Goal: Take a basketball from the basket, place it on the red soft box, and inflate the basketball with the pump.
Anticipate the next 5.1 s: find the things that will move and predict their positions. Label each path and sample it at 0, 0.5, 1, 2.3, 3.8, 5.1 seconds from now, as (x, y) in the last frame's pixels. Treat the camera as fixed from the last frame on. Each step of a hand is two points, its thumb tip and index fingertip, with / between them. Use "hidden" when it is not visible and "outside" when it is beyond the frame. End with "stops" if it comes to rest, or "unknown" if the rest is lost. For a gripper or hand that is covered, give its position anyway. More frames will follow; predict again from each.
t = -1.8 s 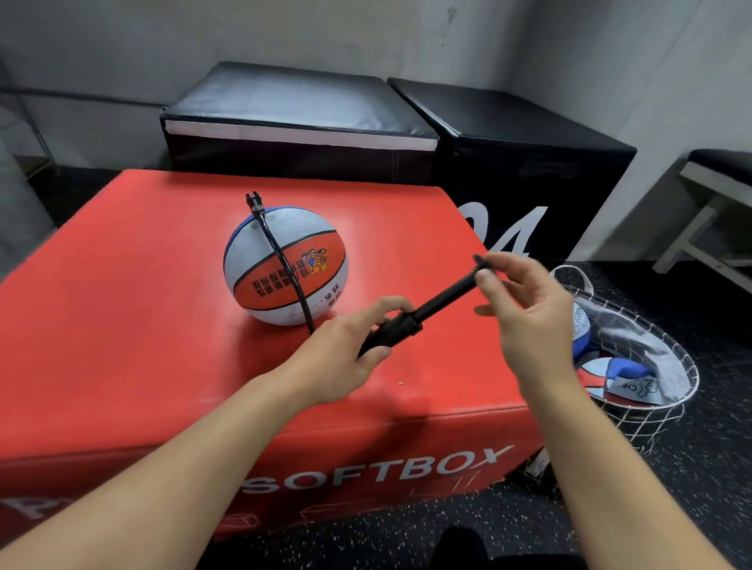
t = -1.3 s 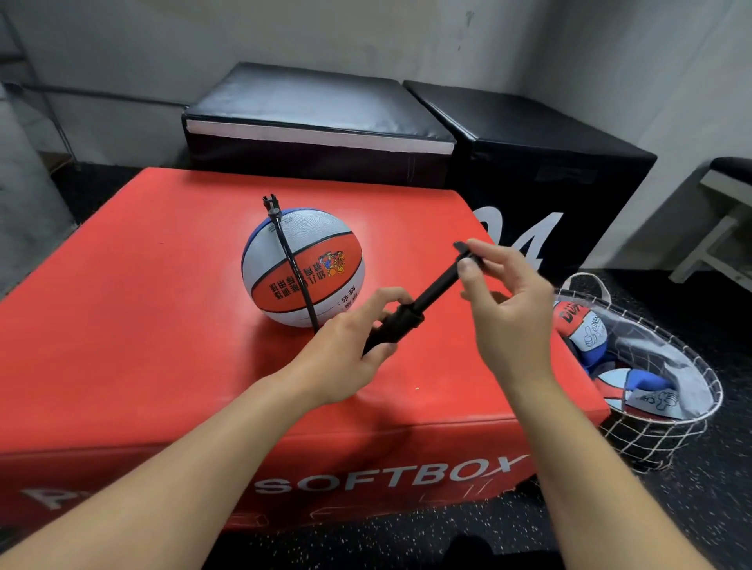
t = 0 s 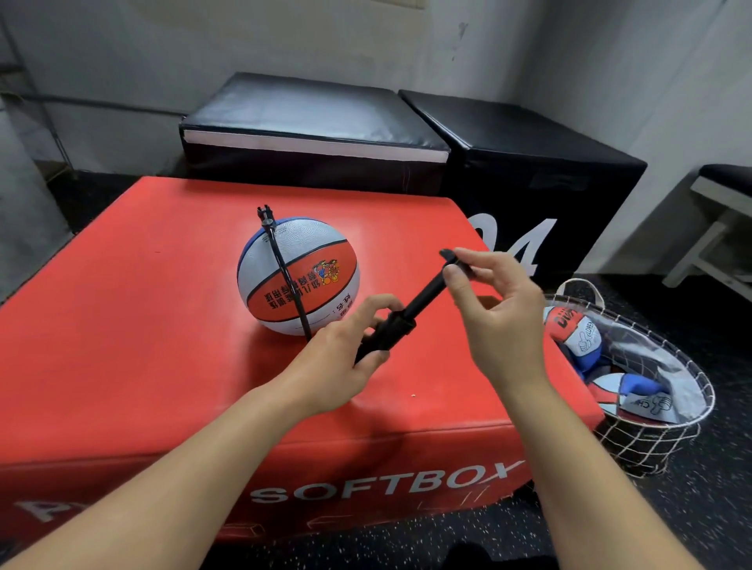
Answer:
red, white and blue basketball: (298, 276) (298, 276) (298, 276) (337, 301) (310, 299) hidden
black hand pump with hose: (381, 337) (393, 337) (449, 290) (447, 373) (436, 375) (419, 379)
left hand: (380, 354)/(401, 307) (390, 356)/(414, 310) (354, 306)/(356, 254) (331, 326)/(313, 247) (308, 354)/(267, 253) outside
right hand: (451, 269)/(454, 257) (432, 302)/(433, 286) (462, 335)/(456, 299) (344, 331)/(363, 246) (423, 259)/(432, 237) outside

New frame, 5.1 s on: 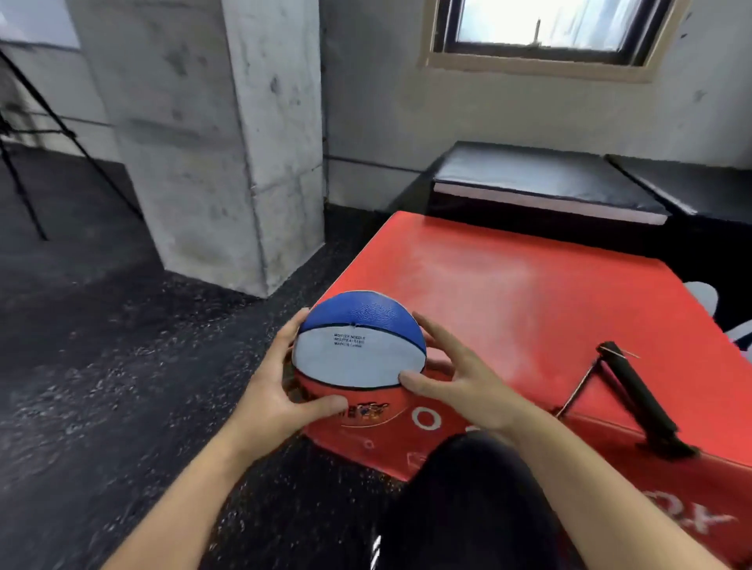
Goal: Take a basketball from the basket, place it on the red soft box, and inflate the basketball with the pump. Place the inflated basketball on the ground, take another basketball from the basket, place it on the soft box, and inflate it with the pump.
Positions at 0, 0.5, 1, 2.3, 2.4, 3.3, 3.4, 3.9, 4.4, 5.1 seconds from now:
red, white and blue basketball: (358, 357) (312, 452) (322, 466) (340, 441) stops
red, white and blue basketball: outside outside outside outside outside outside outside outside outside (576, 279)
left hand: (356, 408)/(317, 306) (303, 466)/(285, 409) (316, 479)/(304, 445) (702, 416)/(695, 348) outside outside outside outside (721, 327)/(695, 258) (567, 292)/(553, 237)
right hand: (401, 376)/(414, 311) (321, 462)/(341, 428) (329, 474)/(349, 443) (735, 443)/outside outside outside outside outside outside (610, 297)/(615, 274)

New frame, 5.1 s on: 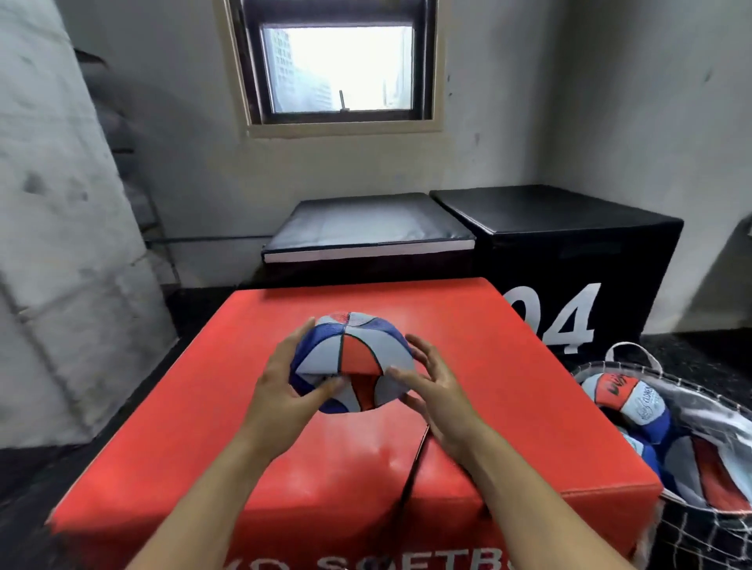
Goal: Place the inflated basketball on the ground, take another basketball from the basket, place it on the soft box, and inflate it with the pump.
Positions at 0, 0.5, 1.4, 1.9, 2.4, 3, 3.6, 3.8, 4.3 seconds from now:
black hand pump with hose: (421, 452) (421, 452) (421, 452) (472, 434) (482, 427) (488, 425) (501, 427) (476, 413) (449, 448)
red, white and blue basketball: (351, 362) (324, 382) (334, 433) (335, 413) (324, 408) (353, 393) (359, 397) (367, 393) (337, 369)
left hand: (345, 381)/(319, 320) (314, 401)/(296, 348) (331, 436)/(321, 380) (326, 428)/(325, 375) (315, 460)/(302, 372) (326, 416)/(307, 362) (358, 437)/(335, 361) (368, 421)/(347, 356) (356, 397)/(341, 351)
right hand: (388, 372)/(401, 335) (358, 387)/(366, 358) outside/(350, 546) (390, 393)/(392, 381) (379, 368)/(376, 373) (397, 349)/(396, 347) (412, 341)/(409, 345) (411, 333)/(415, 335) (399, 353)/(390, 337)

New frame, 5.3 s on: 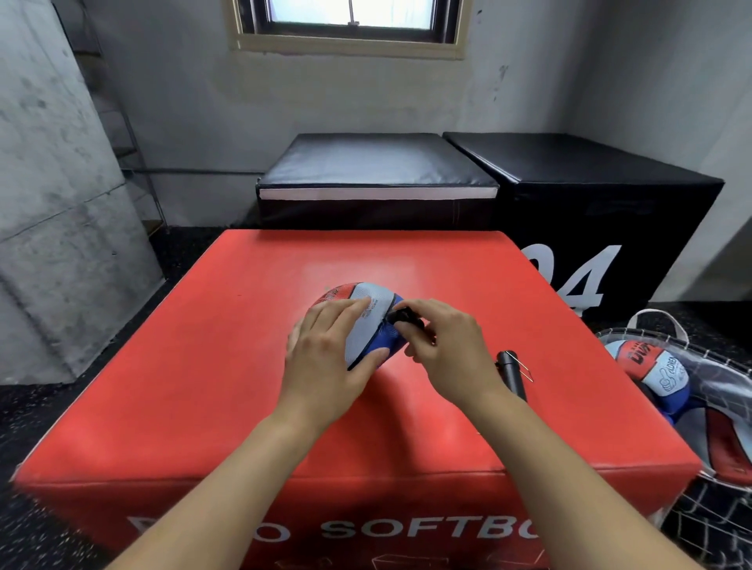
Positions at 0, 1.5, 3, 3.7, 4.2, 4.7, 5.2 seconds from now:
black hand pump with hose: (513, 383) (531, 425) (477, 395) (506, 388) (505, 392) (508, 389) (520, 401)
red, white and blue basketball: (356, 327) (368, 316) (348, 318) stops
left hand: (384, 348)/(365, 301) (385, 367)/(386, 332) (488, 389)/(486, 354) (515, 401)/(535, 345) (504, 407)/(532, 352) (507, 406)/(537, 349) (520, 418)/(557, 363)
right hand: (402, 325)/(391, 318) (521, 366)/(523, 371) (487, 345)/(478, 335) (550, 356)/(542, 324) (656, 277)/(649, 254) (566, 350)/(556, 327) (678, 313)/(678, 296)

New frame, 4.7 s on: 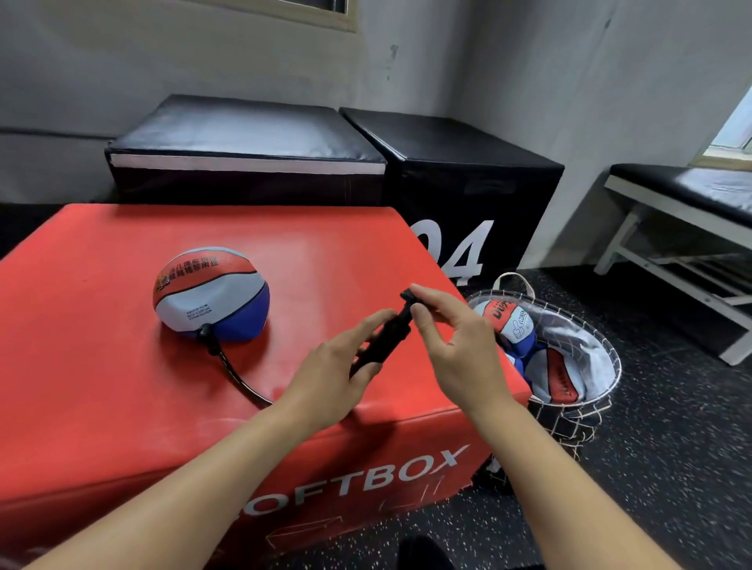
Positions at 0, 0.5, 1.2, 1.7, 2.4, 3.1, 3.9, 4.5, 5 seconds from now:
left hand: (374, 365)/(395, 308) (384, 374)/(410, 319) (373, 371)/(395, 312) (379, 373)/(403, 315) (377, 372)/(399, 313) (376, 375)/(402, 321) (371, 372)/(392, 314) (376, 376)/(403, 322) (377, 375)/(401, 319)
right hand: (415, 306)/(409, 287) (494, 265)/(492, 250) (426, 293)/(426, 274) (421, 310)/(430, 288) (420, 300)/(448, 260) (457, 275)/(466, 256) (410, 301)/(426, 264) (458, 287)/(461, 267) (452, 294)/(468, 258)

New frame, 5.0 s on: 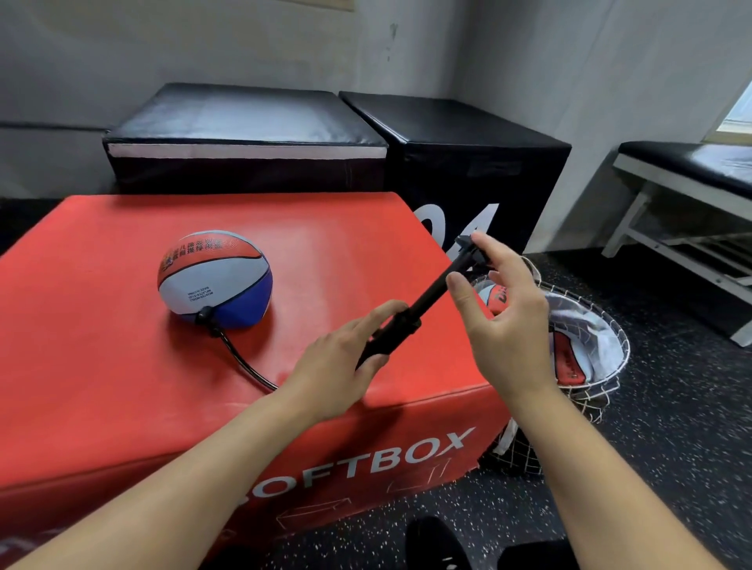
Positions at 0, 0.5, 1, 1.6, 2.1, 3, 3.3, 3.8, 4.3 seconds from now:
right hand: (456, 274)/(472, 237) (403, 316)/(416, 278) (523, 247)/(537, 225) (430, 287)/(443, 251) (406, 300)/(421, 289) (441, 283)/(457, 245) (410, 309)/(420, 272) (466, 256)/(472, 243) (482, 261)/(493, 225)

